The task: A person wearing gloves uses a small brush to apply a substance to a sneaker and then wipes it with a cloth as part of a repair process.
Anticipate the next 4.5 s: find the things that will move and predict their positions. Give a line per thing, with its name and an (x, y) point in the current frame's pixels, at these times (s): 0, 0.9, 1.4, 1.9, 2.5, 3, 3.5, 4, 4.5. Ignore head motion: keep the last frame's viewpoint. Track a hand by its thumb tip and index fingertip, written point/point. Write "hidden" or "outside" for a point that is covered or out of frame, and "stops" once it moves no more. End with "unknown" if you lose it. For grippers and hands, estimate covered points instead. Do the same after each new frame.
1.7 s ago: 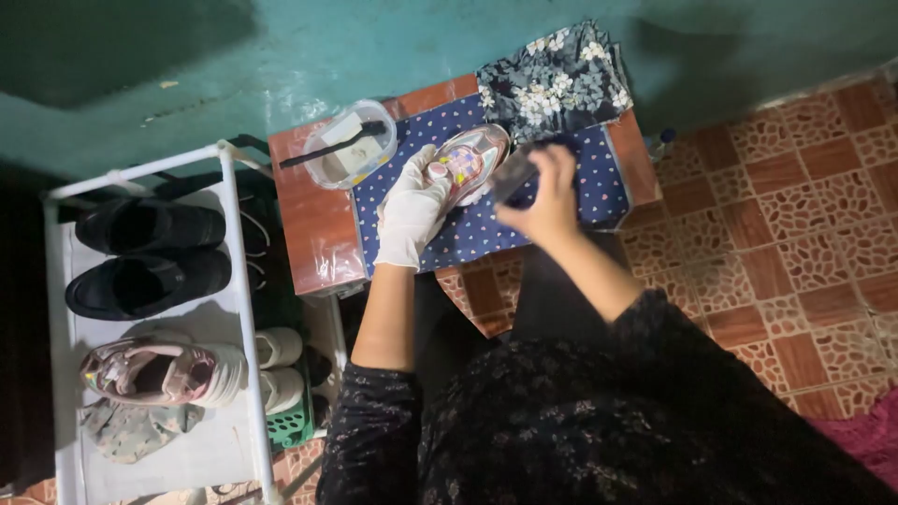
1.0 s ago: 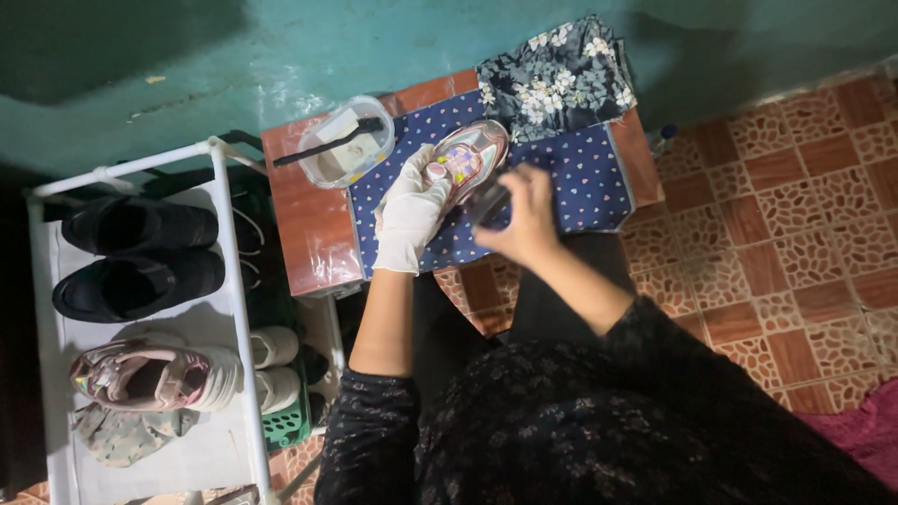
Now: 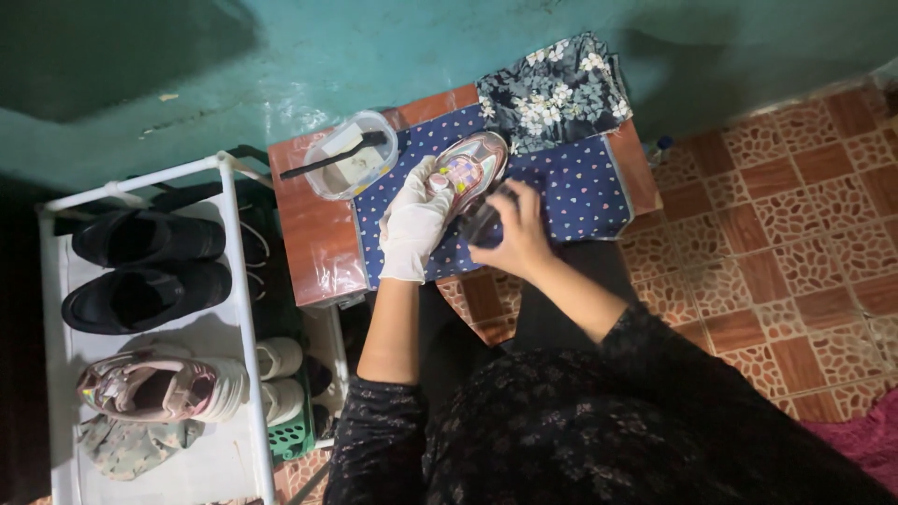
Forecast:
pink and white sneaker: (450, 184) (453, 191) (453, 222) (468, 240) (445, 215) (439, 213) (419, 237) stops
dark rectangular shoe brush: (484, 219) (594, 152) (610, 141) (613, 148) (604, 148) (460, 119) hidden hidden hidden
left hand: (455, 173)/(443, 159) (452, 181)/(412, 143) (492, 254)/(490, 215) (514, 274)/(515, 263) (478, 250)/(468, 210) (454, 233)/(445, 206) (455, 238)/(424, 210) (457, 241)/(441, 225) (465, 241)/(438, 216)
right hand: (476, 246)/(491, 201) (576, 168)/(641, 137) (597, 157)/(660, 134) (603, 163)/(663, 141) (592, 160)/(649, 142) (451, 131)/(493, 72) (291, 187)/(301, 119) (302, 187)/(309, 133) (313, 185)/(313, 135)

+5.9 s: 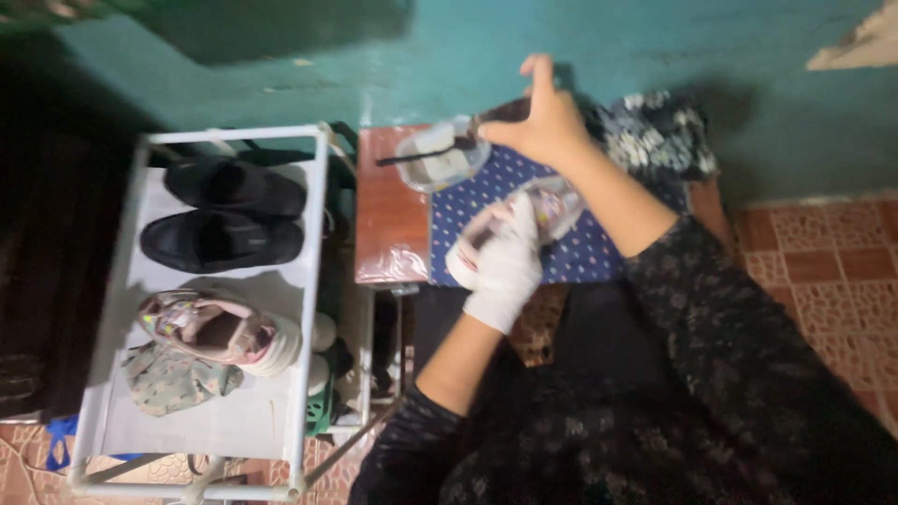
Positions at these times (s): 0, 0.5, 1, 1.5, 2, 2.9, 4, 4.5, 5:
pink and white sneaker: (516, 226) (518, 207) (523, 204) (531, 203) (526, 205) (530, 222) (558, 234) stops
dark rectangular shoe brush: (502, 116) (619, 188) (574, 212) (583, 201) (576, 217) (669, 176) (636, 228) (629, 236) (631, 234)
left hand: (524, 245)/(520, 198) (517, 193)/(494, 175) (524, 197)/(498, 174) (533, 199)/(502, 173) (525, 201)/(501, 176) (523, 204)/(509, 176) (555, 219)/(543, 182) (565, 221)/(548, 181) (566, 222)/(549, 183)
right hand: (482, 130)/(524, 76) (598, 217)/(670, 160) (554, 242)/(586, 200) (557, 228)/(588, 191) (551, 247)/(578, 214) (670, 190)/(728, 163) (632, 260)/(683, 205) (624, 275)/(677, 209) (632, 262)/(679, 203)

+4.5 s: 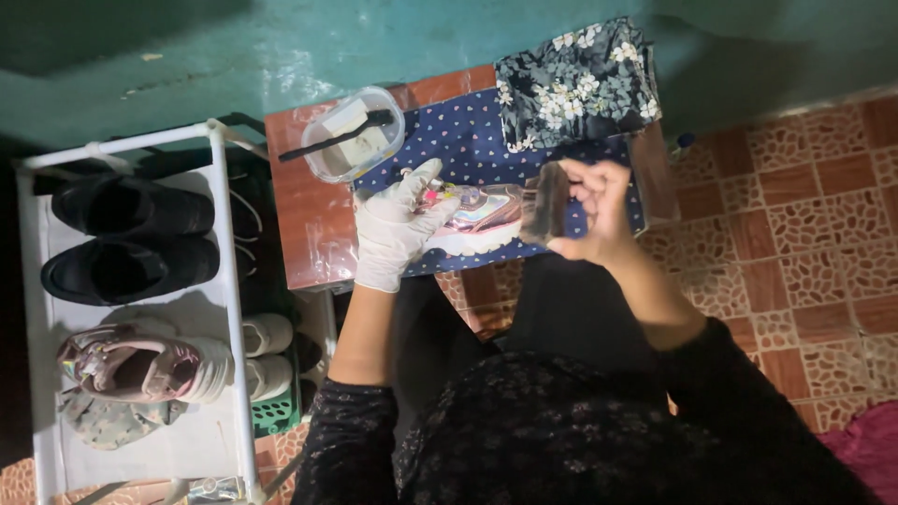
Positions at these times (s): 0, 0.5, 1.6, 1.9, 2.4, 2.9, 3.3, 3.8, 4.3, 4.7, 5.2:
pink and white sneaker: (455, 219) (458, 221) (456, 224) (454, 220) (456, 220) (456, 223) (457, 221) (450, 200) (452, 212) stops
dark rectangular shoe brush: (543, 203) (548, 199) (556, 179) (556, 178) (559, 180) (549, 200) (569, 198) (535, 174) (579, 164) (558, 179) (560, 180)
left hand: (457, 206)/(435, 159) (457, 208)/(435, 162) (453, 208)/(432, 161) (454, 208)/(432, 166) (455, 208)/(434, 167) (457, 210)/(435, 169) (457, 207)/(431, 167) (445, 186)/(418, 165) (447, 190)/(425, 166) (449, 190)/(431, 170) (453, 190)/(434, 164)
right hand: (541, 247)/(591, 166) (550, 232)/(597, 156) (553, 203)/(605, 141) (549, 209)/(604, 144) (549, 209)/(599, 141) (535, 243)/(582, 157) (548, 244)/(622, 160) (503, 213)/(564, 143) (580, 190)/(647, 127) (561, 200)/(608, 141) (564, 202)/(609, 148)

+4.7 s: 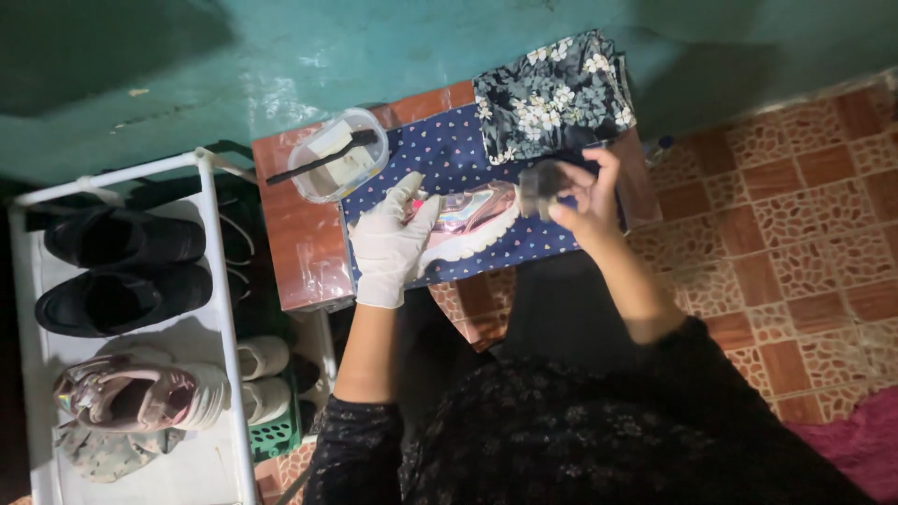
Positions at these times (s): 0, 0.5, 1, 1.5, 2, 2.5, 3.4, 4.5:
right hand: (544, 208)/(585, 149) (548, 210)/(587, 156) (541, 200)/(592, 143) (551, 209)/(588, 151) (551, 207)/(584, 144) (548, 208)/(568, 140) stops

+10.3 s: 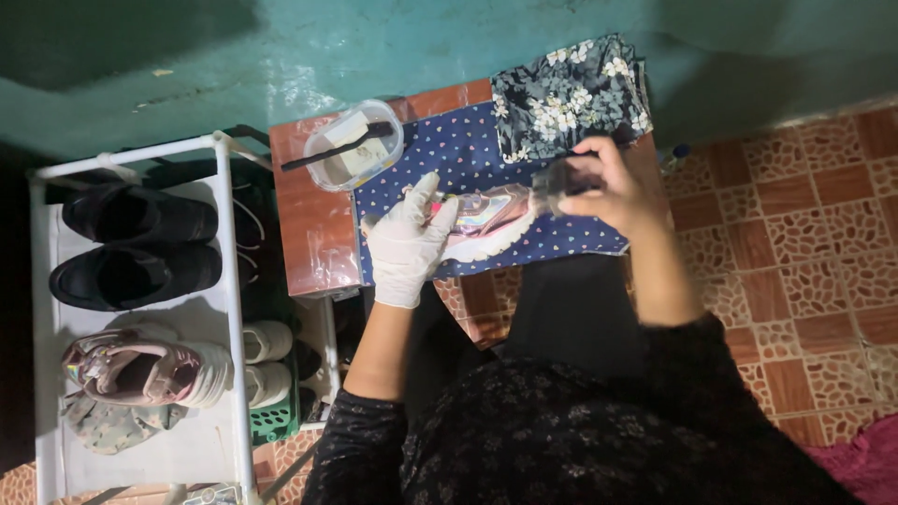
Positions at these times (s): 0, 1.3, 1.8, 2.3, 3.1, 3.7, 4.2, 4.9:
left hand: (461, 207)/(438, 174) (456, 207)/(435, 177) (452, 205)/(435, 178) (451, 202)/(432, 176) (448, 203)/(409, 155) (445, 206)/(411, 158) stops

